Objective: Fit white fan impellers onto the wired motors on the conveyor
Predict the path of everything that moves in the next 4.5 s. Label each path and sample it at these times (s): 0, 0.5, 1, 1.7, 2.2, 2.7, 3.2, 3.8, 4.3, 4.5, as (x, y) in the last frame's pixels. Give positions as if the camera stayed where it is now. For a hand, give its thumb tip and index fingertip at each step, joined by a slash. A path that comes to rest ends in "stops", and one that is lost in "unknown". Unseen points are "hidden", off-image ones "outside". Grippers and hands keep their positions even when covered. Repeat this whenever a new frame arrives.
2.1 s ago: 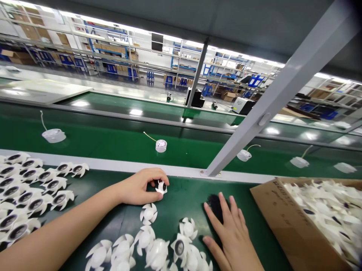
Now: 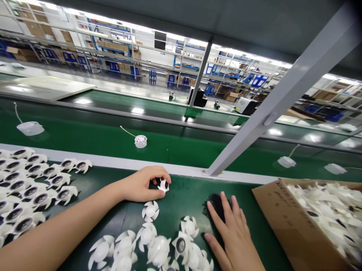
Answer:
white fan impeller: (163, 186) (163, 185) (163, 186) (164, 186) (164, 186) (164, 186) (167, 192) (167, 193) (164, 194) (163, 193)
right hand: (210, 229)/(209, 202) (209, 229)/(207, 203) (212, 230)/(204, 210) (215, 230)/(208, 209) (212, 230)/(206, 207) (217, 228)/(212, 210) (214, 216)/(212, 219) (214, 213)/(211, 220) (172, 191)/(172, 199) (169, 189)/(171, 196)

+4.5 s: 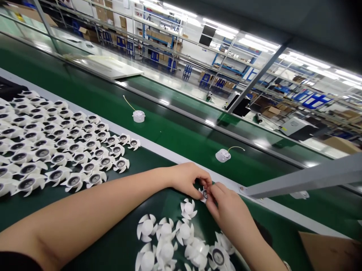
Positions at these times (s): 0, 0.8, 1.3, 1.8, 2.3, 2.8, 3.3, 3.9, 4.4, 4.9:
white wired motor housing: (223, 156) (212, 150) (224, 164) (205, 195) (208, 193) (222, 159) stops
white fan impeller: (188, 209) (188, 209) (188, 209) (188, 209) (188, 209) (190, 209) (200, 192) (204, 194) (207, 195) (208, 197)
left hand: (200, 198)/(210, 191) (201, 199)/(211, 189) (212, 191)/(211, 179) (213, 190)/(203, 185) (210, 192)/(199, 184) (191, 215)/(197, 198) (203, 202)/(206, 199) (207, 210)/(208, 198) (204, 203)/(213, 194) (203, 203)/(213, 191)
right hand: (210, 192)/(210, 200) (213, 155)/(214, 146) (228, 169)/(226, 165) (218, 201)/(207, 197) (216, 200)/(207, 197) (241, 198)/(235, 190) (250, 219)/(250, 232) (250, 227)/(243, 232) (238, 206)/(240, 213) (229, 202)/(228, 206)

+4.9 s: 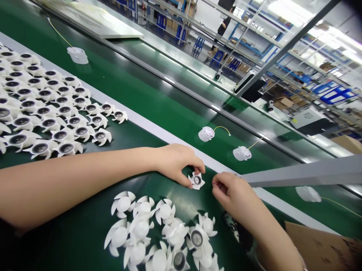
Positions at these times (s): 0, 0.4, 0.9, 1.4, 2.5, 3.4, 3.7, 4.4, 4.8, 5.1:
white fan impeller: (196, 181) (196, 180) (194, 180) (196, 178) (195, 178) (194, 193) (194, 193) (194, 193) hidden hidden
white wired motor housing: (242, 154) (242, 154) (242, 154) (242, 154) (222, 162) (203, 175) (205, 192) (195, 190) (190, 187) (190, 187)
left hand: (190, 186)/(203, 175) (190, 186)/(203, 175) (190, 184)/(201, 175) (190, 184)/(201, 176) (203, 177)/(208, 158) (207, 164)/(205, 154) (206, 169)/(202, 160) (201, 184)/(201, 169) (195, 184)/(199, 170) (193, 185)/(196, 170)
right hand: (218, 188)/(216, 192) (217, 183)/(216, 188) (201, 182)/(199, 184) (205, 188)/(198, 189) (218, 164)/(225, 155) (200, 185)/(211, 182) (206, 202)/(211, 199) (205, 197)/(204, 197) (198, 194)/(195, 195) (197, 195)/(194, 196)

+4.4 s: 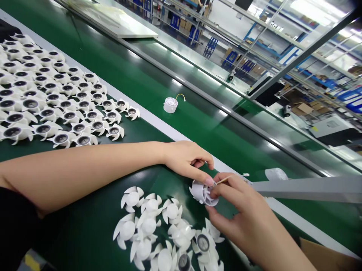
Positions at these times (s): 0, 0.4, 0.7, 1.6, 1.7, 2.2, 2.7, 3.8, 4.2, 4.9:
white wired motor housing: (205, 193) (200, 189) (199, 189) (216, 135) stops
white fan impeller: (172, 211) (172, 211) (172, 211) (192, 188) (201, 178) (203, 182) (201, 181) (198, 184) hidden hidden
white wired motor housing: (276, 175) (276, 175) (276, 175) (276, 175) (276, 175) (276, 175) (276, 175) (208, 188) (205, 182) (229, 136)
white fan impeller: (181, 233) (181, 233) (181, 233) (181, 233) (181, 233) (181, 233) (181, 233) (181, 233) (181, 233) (189, 227)
left hand: (211, 187)/(211, 172) (205, 186)/(208, 172) (202, 187)/(206, 173) (187, 191)/(196, 191) (196, 181)/(204, 187) (198, 192)/(210, 179) (197, 193)/(215, 174) (220, 173)/(216, 164) (210, 184)/(212, 171) (177, 237)/(190, 227)
right hand: (215, 201)/(213, 201) (207, 197)/(204, 197) (205, 198)/(202, 199) (226, 190)/(227, 201) (227, 190)/(228, 202) (216, 187)/(215, 193) (210, 187)/(206, 190) (219, 197)/(215, 193) (211, 192)/(210, 187) (245, 215)/(239, 223)

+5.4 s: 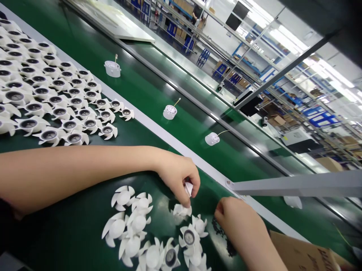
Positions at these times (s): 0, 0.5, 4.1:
white fan impeller: (188, 189) (194, 186) (207, 180)
left hand: (188, 209)/(192, 200) (189, 196)/(203, 183) (223, 135)/(214, 159)
right hand: (225, 211)/(225, 221) (205, 191)/(203, 196) unknown

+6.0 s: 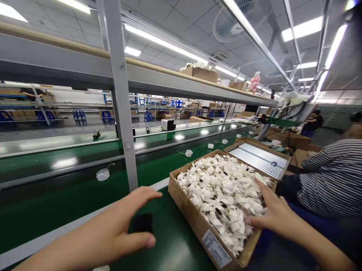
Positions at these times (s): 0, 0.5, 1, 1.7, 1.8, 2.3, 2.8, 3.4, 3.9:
bunch of white fan impellers: hidden (225, 183) (225, 181) (219, 175) (218, 174) (217, 170) (216, 168) (214, 158) (197, 154)
left hand: (148, 237)/(155, 196) (209, 201)/(206, 164) (215, 206)/(208, 164) (215, 201)/(212, 159) (216, 200)/(213, 157) (216, 195)/(209, 154) (214, 192)/(210, 152) (213, 173)/(211, 150) (200, 165)/(198, 149)
right hand: (245, 210)/(255, 180) (242, 206)/(244, 169) (237, 198)/(240, 169) (228, 189)/(227, 162) (227, 188)/(226, 161) (222, 182)/(222, 158) (219, 183)/(218, 158) (213, 165)/(209, 150) (199, 160)/(195, 149)

